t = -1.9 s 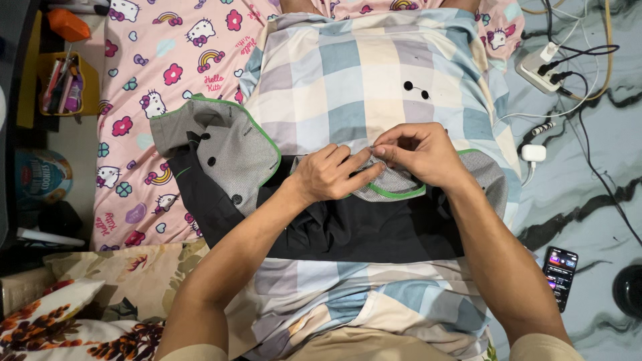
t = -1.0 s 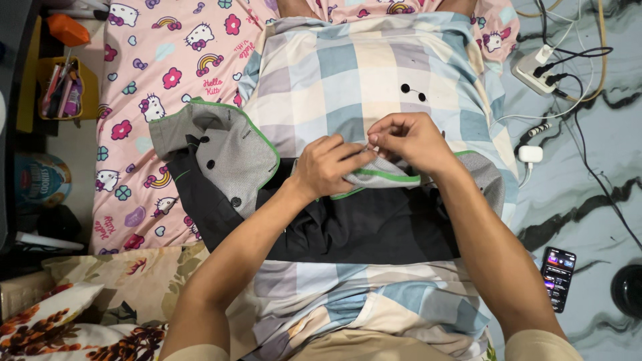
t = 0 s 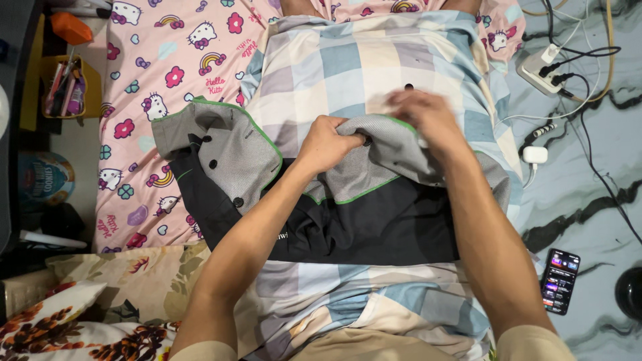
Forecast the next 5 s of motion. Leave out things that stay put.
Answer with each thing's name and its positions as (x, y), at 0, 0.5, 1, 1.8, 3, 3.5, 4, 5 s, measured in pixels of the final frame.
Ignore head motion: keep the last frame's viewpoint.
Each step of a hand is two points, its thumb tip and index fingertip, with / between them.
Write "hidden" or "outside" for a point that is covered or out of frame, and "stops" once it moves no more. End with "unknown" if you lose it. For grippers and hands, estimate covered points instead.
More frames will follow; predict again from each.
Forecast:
sewing needle with thread: hidden hidden hidden hidden (382, 132) (386, 141) (387, 149) (382, 150)
left hand: (361, 140)/(360, 133) (360, 140)/(358, 134) (362, 138)/(360, 128) (359, 129)/(354, 117) (354, 127)/(367, 132) (365, 141)/(373, 136) (369, 144)/(372, 140) (368, 146)/(372, 144)
right hand: (400, 104)/(391, 100) (374, 156)/(376, 141) (389, 144)/(390, 141) outside (390, 134)/(385, 130) (396, 139)/(386, 132) (396, 152)/(394, 148) (387, 154)/(385, 152)

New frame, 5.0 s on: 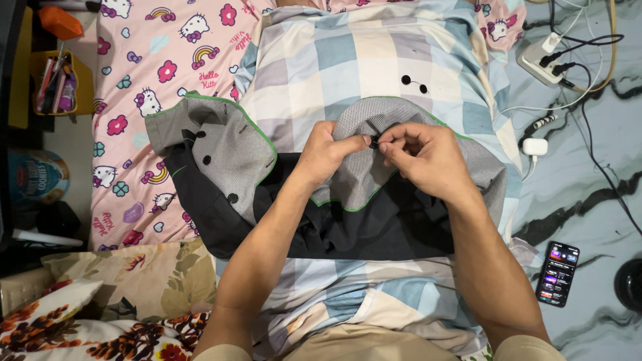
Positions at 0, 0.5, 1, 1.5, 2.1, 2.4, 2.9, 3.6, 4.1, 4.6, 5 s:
sewing needle with thread: (378, 143) hidden hidden hidden (375, 139) (371, 138) (432, 90) (540, 8) outside outside (461, 67)
left hand: (365, 140)/(369, 138) (366, 150)/(366, 132) (367, 158)/(381, 136) (359, 157)/(373, 138) (363, 157)/(375, 147) (363, 158)/(376, 148) (355, 160)/(370, 149) (354, 172)/(365, 162) (354, 167)/(372, 157) (351, 176)/(371, 166) (355, 172)/(377, 165)
right hand: (384, 147)/(382, 146) (384, 143)/(383, 139) (385, 153)/(391, 135) (395, 160)/(394, 143) (382, 144)/(372, 136) (376, 137)/(373, 135) outside/(527, 5) outside outside outside (521, 23)/(526, 14)

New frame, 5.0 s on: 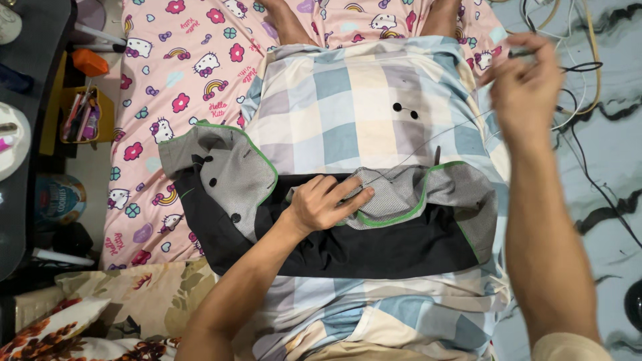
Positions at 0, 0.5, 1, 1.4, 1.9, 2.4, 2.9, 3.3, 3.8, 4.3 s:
sewing needle with thread: (449, 95) (374, 153) (377, 159) (385, 173) (386, 172) (385, 168) (393, 164) (392, 171) stops
left hand: (353, 193)/(372, 186) (359, 176)/(373, 169) (352, 178)/(367, 169) (363, 186)/(380, 184) (369, 188)/(385, 182) (366, 187)/(385, 182) stops
right hand: (500, 56)/(504, 49) (385, 153)/(380, 145) (380, 155)/(376, 152) (394, 169)/(391, 166) (394, 176)/(391, 169) (391, 170)/(394, 167) (408, 164)/(402, 161) (402, 167)/(397, 159) (397, 170)/(395, 161) (397, 171)/(395, 161)

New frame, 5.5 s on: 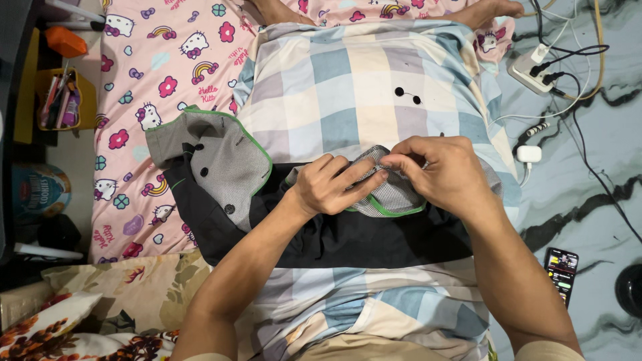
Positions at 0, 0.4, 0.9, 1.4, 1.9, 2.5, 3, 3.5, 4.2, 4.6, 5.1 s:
left hand: (367, 174)/(385, 170) (367, 175)/(384, 171) (366, 175)/(385, 169) (367, 173)/(385, 169) (366, 174)/(385, 170) (365, 176)/(372, 172) (368, 178)/(388, 173) (370, 178)/(387, 171) (368, 173)/(386, 165) (367, 171)/(386, 163) (363, 172)/(382, 162)

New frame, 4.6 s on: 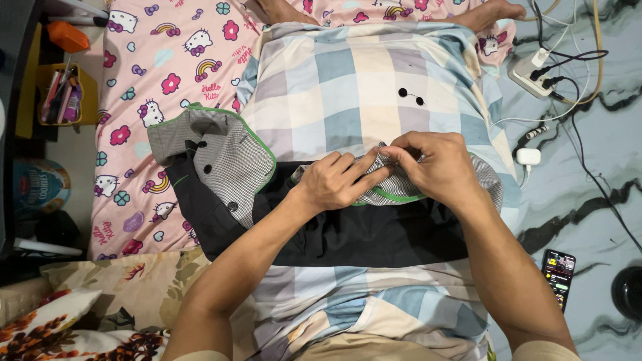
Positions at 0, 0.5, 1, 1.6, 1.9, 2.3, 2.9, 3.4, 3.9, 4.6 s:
sewing needle with thread: (379, 150) (379, 153) (413, 112) (438, 86) (504, 62) (470, 74) (416, 93) (402, 118) (400, 144) (395, 154)
left hand: (369, 171)/(389, 163) (365, 172)/(384, 162) (357, 155)/(367, 134) (371, 158)/(372, 151) (375, 156)/(378, 151) (349, 197)/(359, 181) (366, 190)/(367, 152) (371, 167)/(375, 138) (353, 151)/(365, 142) (364, 176)/(375, 171)
right hand: (387, 150)/(391, 146) (384, 152)/(389, 148) (413, 108)/(409, 121) (442, 77)/(437, 94) (507, 51)/(499, 70) (521, 37)/(512, 60) (424, 89)/(419, 88) (408, 119)/(396, 127) (410, 141)/(404, 143) (415, 152)/(409, 151)

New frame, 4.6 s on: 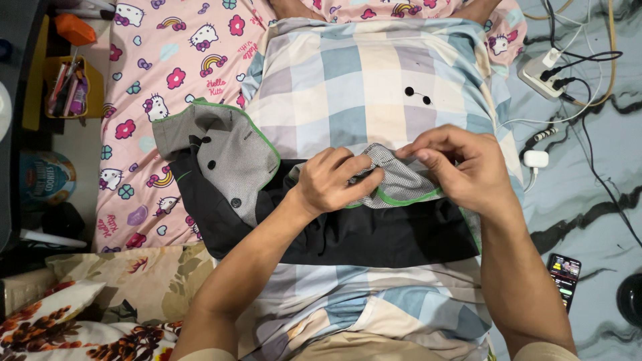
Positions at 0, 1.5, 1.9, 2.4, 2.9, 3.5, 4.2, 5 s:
sewing needle with thread: (399, 153) (386, 158) (386, 155) (382, 155) (380, 151) (375, 146) (376, 150) (377, 153)
left hand: (368, 175)/(379, 171) (367, 172)/(372, 166) (367, 170)/(374, 162) (367, 166)/(372, 161) (366, 168)/(372, 163) (366, 166)/(373, 163) (363, 149)/(366, 139) (373, 161)/(376, 130)
right hand: (420, 152)/(414, 151) (395, 156)/(391, 150) (396, 153)/(392, 147) (389, 155)/(387, 148) (389, 155)/(384, 146) (382, 152)/(377, 140) (409, 124)/(412, 110) (387, 155)/(381, 146)

